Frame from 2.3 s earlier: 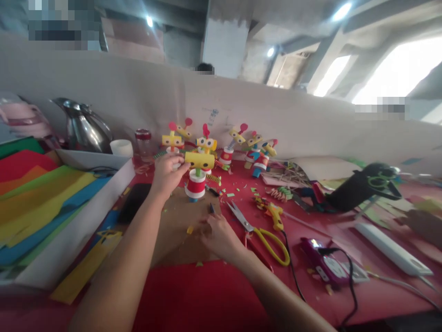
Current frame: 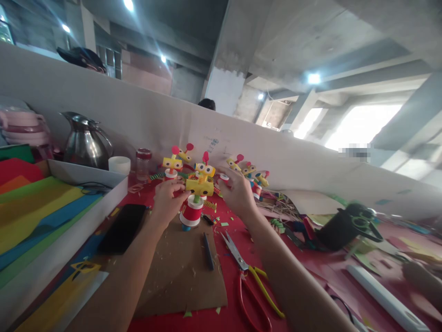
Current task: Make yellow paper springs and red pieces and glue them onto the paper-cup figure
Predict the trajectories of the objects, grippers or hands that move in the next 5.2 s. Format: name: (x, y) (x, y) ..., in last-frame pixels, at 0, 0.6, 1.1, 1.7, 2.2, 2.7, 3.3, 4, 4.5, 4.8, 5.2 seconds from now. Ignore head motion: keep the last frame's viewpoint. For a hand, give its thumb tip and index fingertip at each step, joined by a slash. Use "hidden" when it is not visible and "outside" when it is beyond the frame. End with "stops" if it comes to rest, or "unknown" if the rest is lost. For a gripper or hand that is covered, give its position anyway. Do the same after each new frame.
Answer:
left hand: (189, 191)/(188, 193) (191, 195)/(186, 189) (192, 195)/(187, 188) (170, 207)/(166, 200) (182, 227)/(176, 219) (196, 223)/(186, 208) (199, 217)/(189, 206) (198, 219)/(190, 204) unknown
right hand: (221, 183)/(213, 170) (211, 199)/(208, 189) (211, 198)/(210, 191) (210, 199)/(208, 191) (210, 198)/(208, 192) (210, 195)/(208, 194) (209, 194)/(206, 192) (208, 194)/(204, 190) (204, 205)/(201, 200) (200, 202)/(196, 198) (200, 207)/(196, 204)

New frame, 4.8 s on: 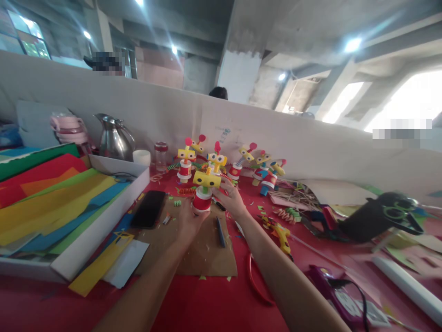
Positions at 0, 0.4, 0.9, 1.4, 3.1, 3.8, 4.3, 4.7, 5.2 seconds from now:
yellow hot glue gun: (282, 234) (282, 234) (282, 234) (282, 234) (282, 234) (281, 232) (273, 223) (263, 210) (243, 204)
right hand: (211, 187)/(208, 184) (212, 193)/(208, 190) (212, 191)/(210, 185) (218, 193)/(217, 189) (219, 183)/(215, 185) (279, 234)/(284, 231) unknown

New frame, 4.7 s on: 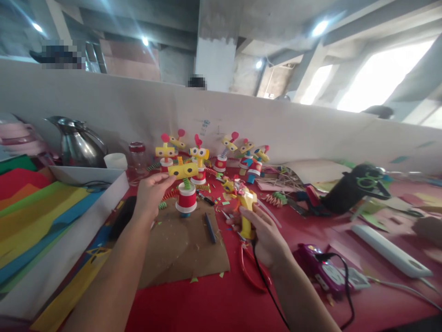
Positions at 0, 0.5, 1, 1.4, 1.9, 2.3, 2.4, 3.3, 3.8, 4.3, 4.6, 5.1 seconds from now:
yellow hot glue gun: (245, 201) (224, 198) (218, 194) (215, 194) (214, 196) (218, 196) (219, 196) (217, 195) (216, 195) (215, 195) (213, 197) (216, 196)
right hand: (240, 208)/(240, 208) (217, 206)/(223, 201) (214, 204)/(219, 197) (212, 203)/(218, 199) (211, 207)/(219, 207) (212, 204)/(218, 203) (213, 204)/(219, 202) (213, 201)/(218, 198) unknown

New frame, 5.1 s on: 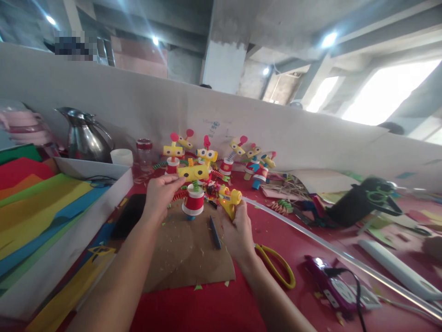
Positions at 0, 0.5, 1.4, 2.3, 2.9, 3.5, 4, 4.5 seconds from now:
yellow hot glue gun: (231, 201) (229, 200) (230, 200) (248, 199) (263, 218) (263, 224) stops
left hand: (187, 177)/(183, 177) (188, 177)/(184, 177) (189, 177)/(184, 177) (190, 179)/(187, 180) (191, 183)/(187, 188) (191, 182)/(186, 188) (181, 206)/(174, 211) unknown
right hand: (222, 208)/(229, 210) (220, 207)/(227, 207) (221, 206)/(229, 208) (238, 204)/(242, 202) (259, 219)/(264, 227) (208, 185)/(204, 178) (199, 186)/(196, 184) unknown

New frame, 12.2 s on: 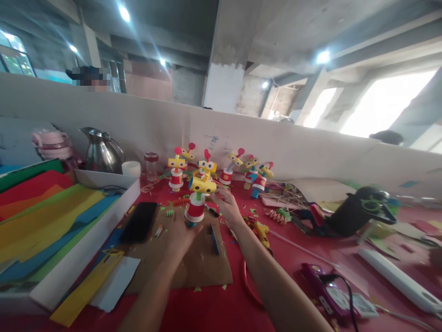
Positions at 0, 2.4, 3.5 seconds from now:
yellow hot glue gun: (262, 231) hidden (235, 213)

